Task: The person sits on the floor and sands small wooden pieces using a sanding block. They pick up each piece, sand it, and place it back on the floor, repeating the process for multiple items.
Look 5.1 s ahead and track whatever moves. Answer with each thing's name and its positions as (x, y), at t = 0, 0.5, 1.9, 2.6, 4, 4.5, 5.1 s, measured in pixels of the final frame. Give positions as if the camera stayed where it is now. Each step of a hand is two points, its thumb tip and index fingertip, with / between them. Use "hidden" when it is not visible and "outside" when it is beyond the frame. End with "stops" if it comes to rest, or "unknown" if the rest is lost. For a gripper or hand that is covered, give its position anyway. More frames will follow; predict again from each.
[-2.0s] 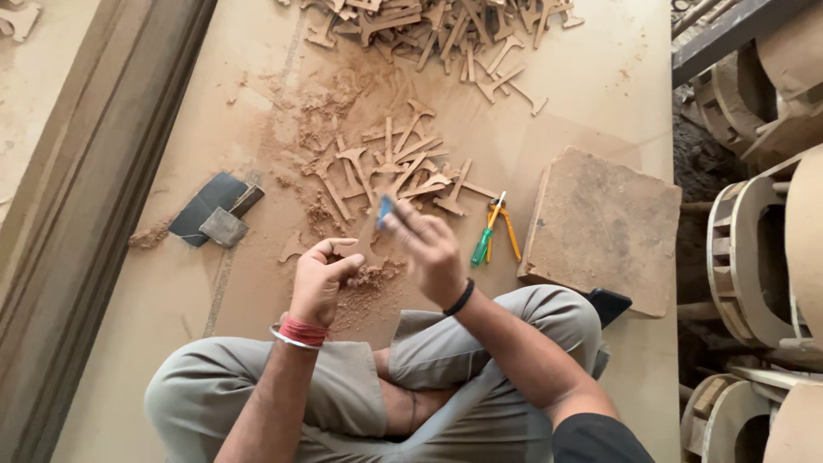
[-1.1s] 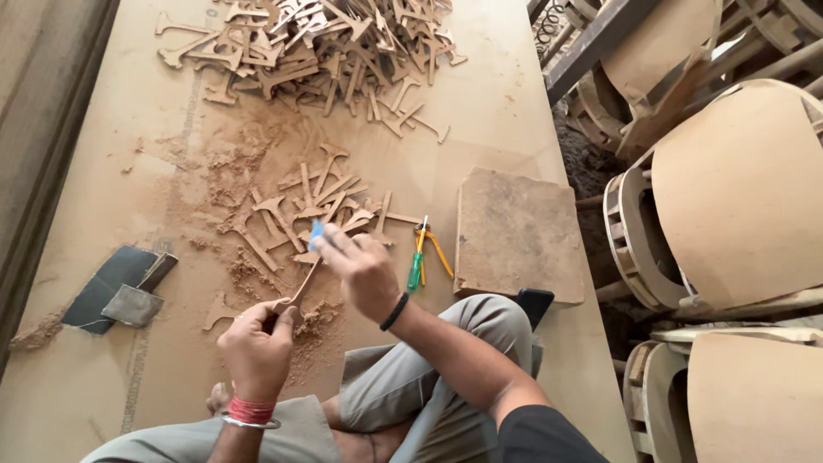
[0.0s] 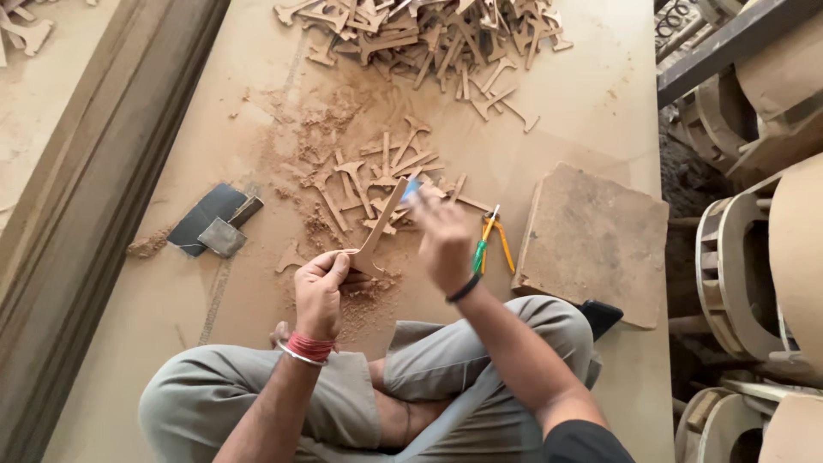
small blue sanding block: (410, 189) (371, 236) (443, 183) (357, 236) (422, 183) (384, 222) (418, 183)
T-shaped wooden piece: (377, 230) (367, 245) hidden hidden hidden hidden hidden
T-shaped wooden piece: hidden hidden (411, 206) (381, 241) (396, 228) (396, 223) (388, 227)
left hand: (342, 255)/(357, 254) (337, 250)/(349, 249) (398, 219)/(401, 217) (340, 234)/(344, 230) (367, 240)/(370, 231) (361, 241)/(367, 232) (357, 241)/(365, 233)
right hand: (430, 221)/(410, 194) (400, 258)/(375, 242) (462, 204)/(448, 181) (374, 268)/(356, 238) (420, 226)/(405, 193) (405, 247)/(382, 222) (417, 226)/(399, 202)

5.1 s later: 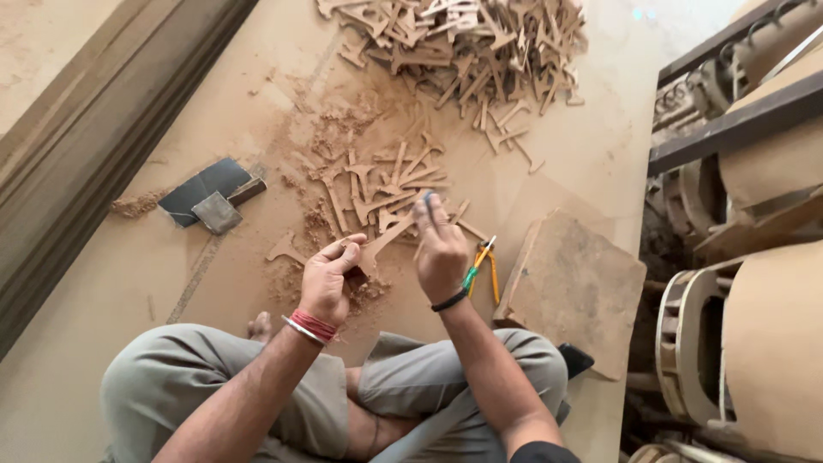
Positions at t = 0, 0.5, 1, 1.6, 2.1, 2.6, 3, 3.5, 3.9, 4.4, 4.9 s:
small blue sanding block: (428, 201) (409, 217) (379, 244) (420, 225) (394, 253) (382, 246) (388, 249) (417, 218) (429, 207) (383, 233) (388, 226)
T-shaped wooden piece: (387, 237) (389, 238) (403, 238) (393, 249) (401, 262) (404, 252) (404, 255) (384, 246) (387, 246) (394, 233) (386, 237)
left hand: (354, 245)/(362, 238) (353, 247)/(363, 241) (353, 249)/(366, 244) (369, 260)/(377, 248) (373, 274)/(387, 256) (364, 263)/(370, 250) (365, 266)/(376, 250) (366, 261)/(359, 279) (359, 260)/(356, 276) (352, 256)/(351, 263) (348, 259)/(348, 265)
right hand: (418, 241)/(405, 215) (411, 247)/(396, 224) (403, 256)/(383, 237) (427, 254)/(407, 227) (417, 270)/(399, 250) (391, 272)/(384, 251) (397, 260)/(391, 247) (417, 257)/(407, 222) (416, 253)/(409, 218) (401, 260)/(390, 231) (402, 259)/(390, 229)

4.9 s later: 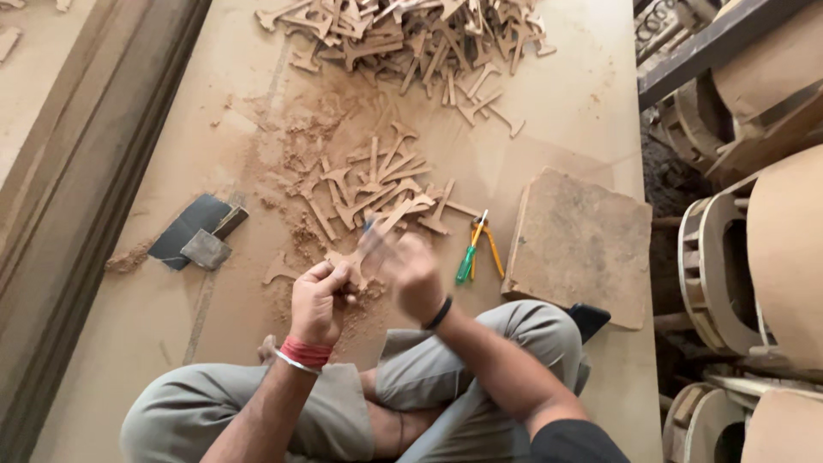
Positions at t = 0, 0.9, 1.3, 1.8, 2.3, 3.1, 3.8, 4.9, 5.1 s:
small blue sanding block: (370, 226) (366, 239) (366, 234) (414, 186) (384, 219) (360, 242) (374, 237) (375, 231) (395, 201)
T-shaped wooden piece: (377, 235) (386, 240) (381, 238) (378, 234) (376, 242) (386, 231) (390, 234) (381, 243) (374, 253)
left hand: (344, 266)/(345, 271) (357, 265)/(356, 259) (354, 268)/(360, 276) (344, 265)/(346, 270) (350, 264)/(349, 275) (347, 264)/(351, 269) (344, 257)/(328, 238) (360, 277)/(363, 262) (358, 284)/(358, 265)
right hand: (392, 255)/(372, 229) (390, 265)/(370, 245) (392, 257)/(373, 231) (411, 231)/(396, 206) (404, 246)/(381, 227) (389, 253)/(370, 236) (390, 254)/(377, 238) (394, 254)/(374, 234) (407, 245)/(388, 224)

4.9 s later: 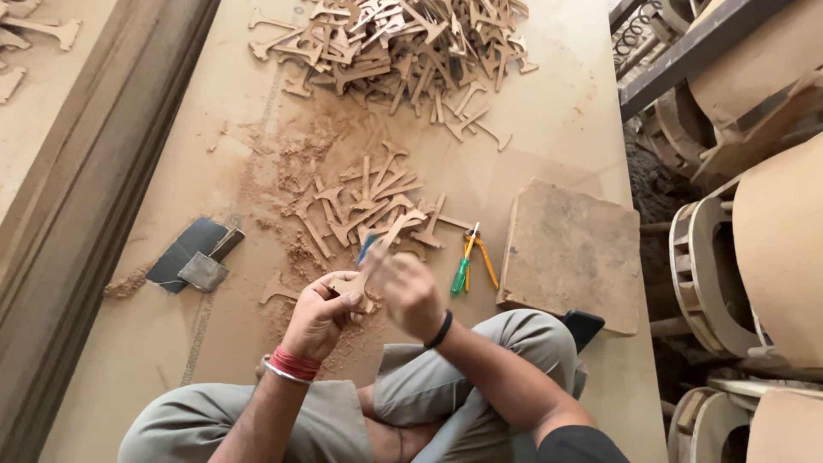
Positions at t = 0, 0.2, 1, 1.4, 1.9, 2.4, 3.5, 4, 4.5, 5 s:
small blue sanding block: (368, 246) (387, 216) (345, 264) (342, 278) (358, 267) (335, 292) (337, 297) (357, 253) (360, 265) (348, 300)
T-shaped wooden piece: (375, 257) (369, 268) (372, 252) (379, 263) (318, 258) (316, 265) (314, 270) (318, 272) (322, 273) (337, 277)
left hand: (356, 292)/(358, 277) (354, 299)/(354, 281) (366, 295)/(364, 279) (368, 301)/(372, 287) (345, 265)/(346, 260) (335, 264)/(341, 257) (334, 270)/(339, 267) (333, 269)/(340, 264) (335, 270)/(345, 264) (339, 277)/(351, 271)
right hand: (388, 268)/(367, 249) (400, 258)/(380, 238) (368, 295)/(348, 277) (361, 308)/(342, 290) (382, 293)/(362, 274) (367, 309)/(340, 295) (370, 303)/(344, 289) (380, 292)/(359, 272) (381, 297)/(360, 282) (363, 305)/(357, 298)

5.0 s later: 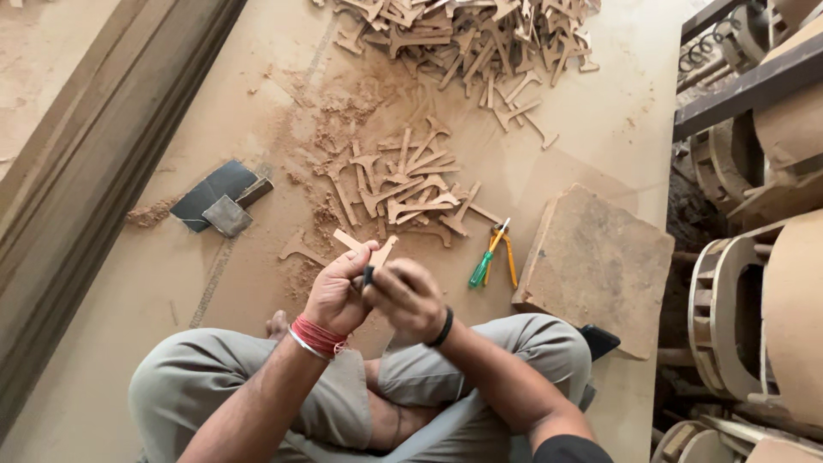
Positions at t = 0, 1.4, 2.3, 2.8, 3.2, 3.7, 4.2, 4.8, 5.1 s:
small blue sanding block: (369, 274) (376, 238) (414, 224) (414, 232) (401, 231) (412, 208) (382, 237) (417, 229) (404, 238)
T-shaped wooden piece: (359, 248) (324, 230) (367, 256) (374, 259) (359, 252) (327, 245) (345, 243) (373, 259) (369, 261)
left hand: (360, 248)/(374, 244) (353, 245)/(361, 235) (370, 260)/(379, 245) (376, 266)/(387, 250) (361, 259)/(374, 249) (352, 248)/(357, 239) (359, 247)/(363, 232) (375, 258)/(382, 249) (374, 260)/(377, 251)
right hand: (383, 282)/(380, 274) (394, 272)/(376, 249) (418, 252)/(406, 226) (421, 258)/(407, 236) (423, 257)/(402, 225) (421, 237)/(409, 206) (400, 261)/(386, 235) (420, 257)/(408, 232) (415, 260)/(401, 236)

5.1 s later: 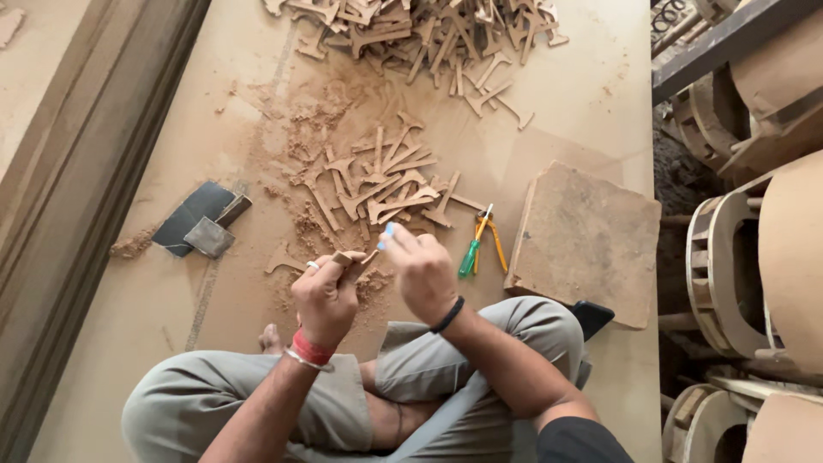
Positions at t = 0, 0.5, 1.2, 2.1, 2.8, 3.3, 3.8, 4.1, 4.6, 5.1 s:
small blue sanding block: (386, 237) (368, 220) (348, 263) (338, 280) (344, 275) (369, 231) (345, 275) (351, 258) (378, 226) (365, 236)
T-shaped wooden piece: (352, 264) (313, 240) (315, 242) (322, 251) (333, 255) (313, 244) (317, 245) (316, 243) (315, 242) (327, 257)
left hand: (357, 262)/(359, 253) (337, 249)/(338, 242) (338, 249)/(338, 242) (336, 249)/(338, 242) (337, 257)/(344, 250) (338, 251)/(341, 243) (337, 247)/(339, 238) (339, 249)/(341, 241) (338, 250)/(341, 242) (344, 256)/(343, 247)
right hand: (399, 257)/(382, 235) (377, 265)/(361, 241) (367, 299)/(348, 276) (376, 292)/(349, 276) (376, 285)/(354, 272) (387, 276)/(363, 253) (377, 284)/(352, 269) (376, 278)/(353, 261) (399, 248)/(379, 227) (385, 258)/(374, 236)

